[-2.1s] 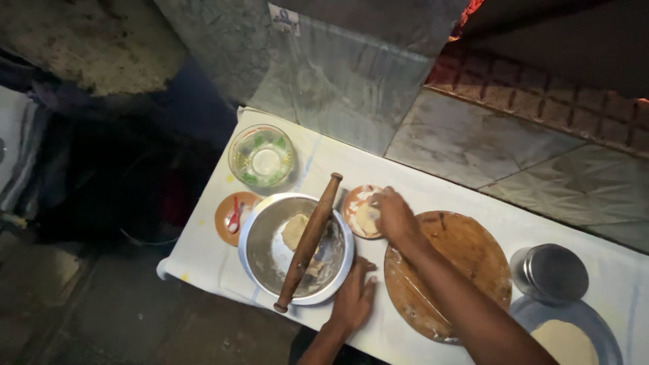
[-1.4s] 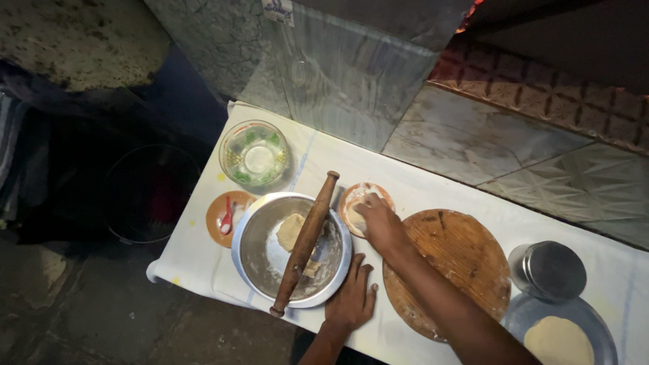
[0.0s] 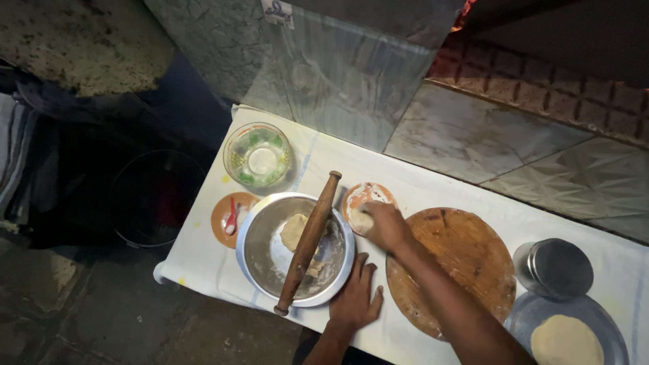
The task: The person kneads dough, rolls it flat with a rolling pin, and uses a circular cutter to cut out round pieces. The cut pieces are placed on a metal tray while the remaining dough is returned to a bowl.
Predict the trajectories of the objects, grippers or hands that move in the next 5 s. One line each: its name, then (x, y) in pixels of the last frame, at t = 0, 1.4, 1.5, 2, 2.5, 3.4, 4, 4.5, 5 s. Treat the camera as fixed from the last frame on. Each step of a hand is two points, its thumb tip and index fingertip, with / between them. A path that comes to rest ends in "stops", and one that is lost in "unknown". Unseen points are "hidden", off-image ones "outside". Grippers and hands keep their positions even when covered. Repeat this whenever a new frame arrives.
round piece of dough: (361, 218) (383, 208) (406, 220) (460, 258) (460, 260) (460, 251) (459, 258) (388, 194) (361, 204)
left hand: (379, 291)/(372, 267) (381, 289)/(375, 266) (381, 283)/(376, 263) (446, 293)/(449, 253) (451, 295)/(456, 252) (458, 293)/(458, 250) (450, 257)/(448, 247) (374, 287)/(375, 280) (359, 290)/(357, 280)
right hand: (369, 226)/(359, 208) (382, 214)/(395, 201) (407, 222)/(411, 209) (464, 273)/(464, 251) (457, 286)/(455, 256) (462, 277)/(463, 244) (464, 265)/(462, 243) (395, 199)/(389, 188) (372, 212)/(363, 199)

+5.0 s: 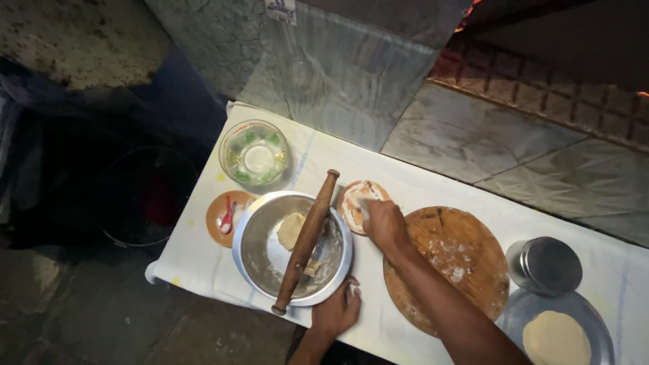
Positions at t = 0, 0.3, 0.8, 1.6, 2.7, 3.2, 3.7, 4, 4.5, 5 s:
round piece of dough: (360, 207) (354, 207) (369, 215) (400, 218) (465, 267) (471, 263) (457, 255) (444, 262) stops
wooden rolling pin: (306, 241) (306, 241) (306, 241) (306, 241) (306, 241) (306, 241) (309, 235) (307, 231) (440, 271) (448, 261)
left hand: (356, 295)/(354, 284) (359, 296)/(355, 282) (359, 299)/(356, 283) (369, 310)/(373, 299) (465, 311)/(463, 262) (464, 322)/(465, 270) (347, 254)/(321, 222) (319, 252)/(304, 237) (419, 284)/(431, 256) (424, 217)/(417, 200)
right hand: (370, 216)/(362, 202) (355, 217)/(347, 204) (384, 209)/(379, 197) (398, 219)/(401, 211) (467, 293)/(466, 265) (464, 291)/(468, 266) (464, 259)/(476, 242) (453, 272)/(470, 254) (494, 264)/(494, 255) (503, 258)/(513, 245)

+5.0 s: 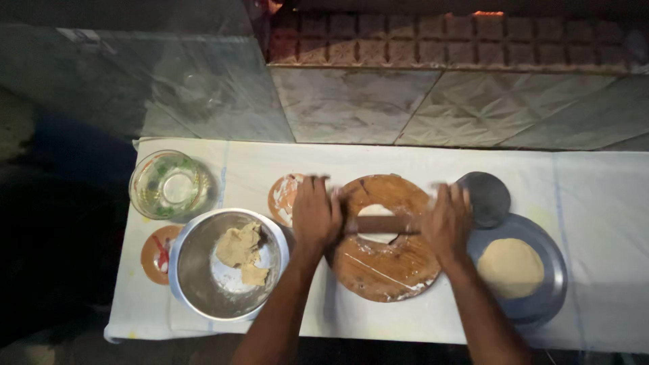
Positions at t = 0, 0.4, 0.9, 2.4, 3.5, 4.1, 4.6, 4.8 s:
round piece of dough: (377, 223) (377, 223) (377, 223) (377, 223) (371, 211) (383, 208) (380, 213) (380, 213)
wooden rolling pin: (379, 224) (384, 246) (378, 206) (387, 220) (296, 199) (300, 200) (344, 223) (381, 222)
left hand: (336, 192)/(327, 177) (347, 233)/(320, 204) (341, 179)/(311, 153) (364, 208)/(343, 175) (294, 233)/(282, 221) (290, 235)/(279, 221) (318, 245)/(311, 223) (346, 234)/(347, 211)
right hand: (429, 203)/(434, 187) (427, 226)/(431, 208) (412, 178)/(418, 164) (410, 201)/(421, 173) (380, 207)/(401, 197) (389, 194)/(400, 182) (426, 214)/(418, 212) (435, 206)/(440, 202)

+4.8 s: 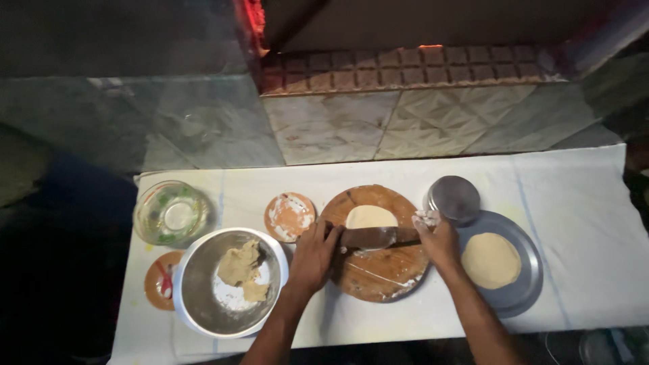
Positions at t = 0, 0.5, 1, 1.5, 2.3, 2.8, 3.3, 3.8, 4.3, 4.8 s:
wooden rolling pin: (372, 237) (378, 219) (370, 224) (367, 250) (369, 221) (366, 255) (366, 226) (370, 210) (366, 225) (362, 218)
left hand: (341, 248)/(340, 227) (342, 196)/(328, 179) (341, 209)/(325, 182) (342, 261)/(324, 227) (342, 216)/(326, 192) (345, 284)/(327, 246) (344, 231)/(328, 197) (350, 194)/(328, 168) (344, 240)/(322, 205) (341, 215)/(313, 188)
right hand: (420, 219)/(424, 216) (411, 203)/(417, 191) (397, 214)/(415, 187) (398, 268)/(415, 231) (389, 216)/(405, 185) (389, 290)/(409, 244) (388, 237)/(410, 203) (393, 201)/(414, 173) (387, 254)/(406, 210) (374, 213)/(395, 175)

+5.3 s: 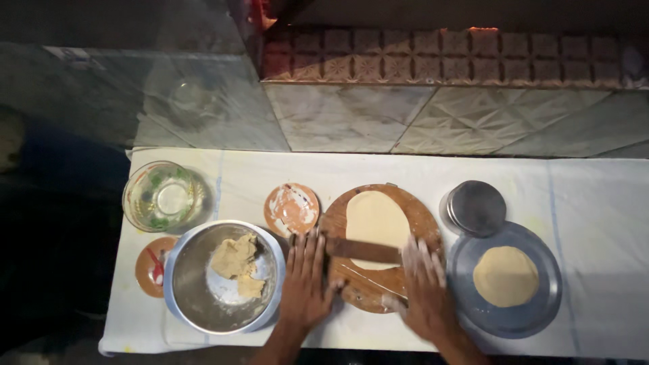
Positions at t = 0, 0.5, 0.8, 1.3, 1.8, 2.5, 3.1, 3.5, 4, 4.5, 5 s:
round piece of dough: (377, 229) (377, 229) (377, 229) (366, 232) (373, 229) (367, 236) (367, 221) (365, 233) (369, 264) (376, 259) (376, 259)
wooden rolling pin: (364, 251) (368, 232) (368, 267) (294, 225) (277, 240) (275, 241) (274, 241) (288, 242) (298, 249) (375, 258) (378, 245)
left hand: (340, 277)/(316, 236) (344, 250)/(325, 210) (331, 278)/(323, 246) (288, 265)/(279, 262) (276, 284)/(272, 282) (275, 285)/(273, 284) (277, 286)/(273, 282) (285, 285)/(280, 283) (287, 291)/(281, 286) (340, 274)/(328, 245) (349, 233)/(322, 196)
right hand: (382, 300)/(407, 248) (384, 253)/(413, 210) (386, 326)/(409, 272) (387, 207)/(389, 183) (372, 200)/(379, 185) (375, 217)/(374, 205) (420, 213)/(413, 204) (365, 227)/(371, 196) (351, 251)/(354, 212) (433, 237)/(437, 224) (419, 217)/(435, 196)

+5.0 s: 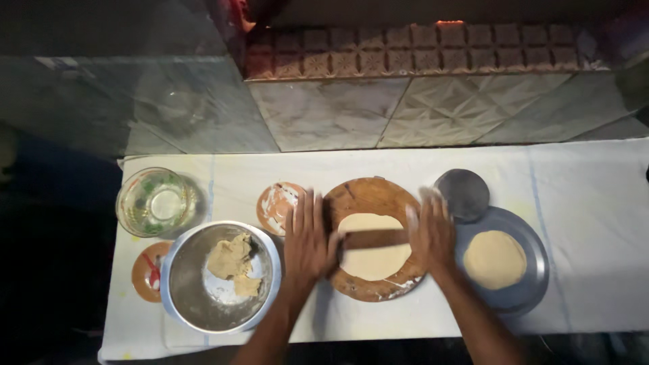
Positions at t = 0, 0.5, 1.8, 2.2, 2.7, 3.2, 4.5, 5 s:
wooden rolling pin: (373, 238) (366, 215) (378, 219) (380, 256) (370, 250) (364, 230) (351, 271) (351, 271)
left hand: (344, 227)/(317, 193) (339, 189)/(315, 161) (357, 210)/(327, 177) (372, 294)/(349, 250) (356, 269)/(330, 230) (335, 234)/(309, 197) (319, 292)/(298, 257) (327, 299)/(311, 257)
right hand: (410, 210)/(424, 189) (401, 185)/(414, 162) (403, 207)/(429, 172) (415, 275)/(435, 229) (402, 275)/(424, 226) (384, 260)/(409, 215) (369, 323)/(395, 272) (378, 268)/(401, 229)

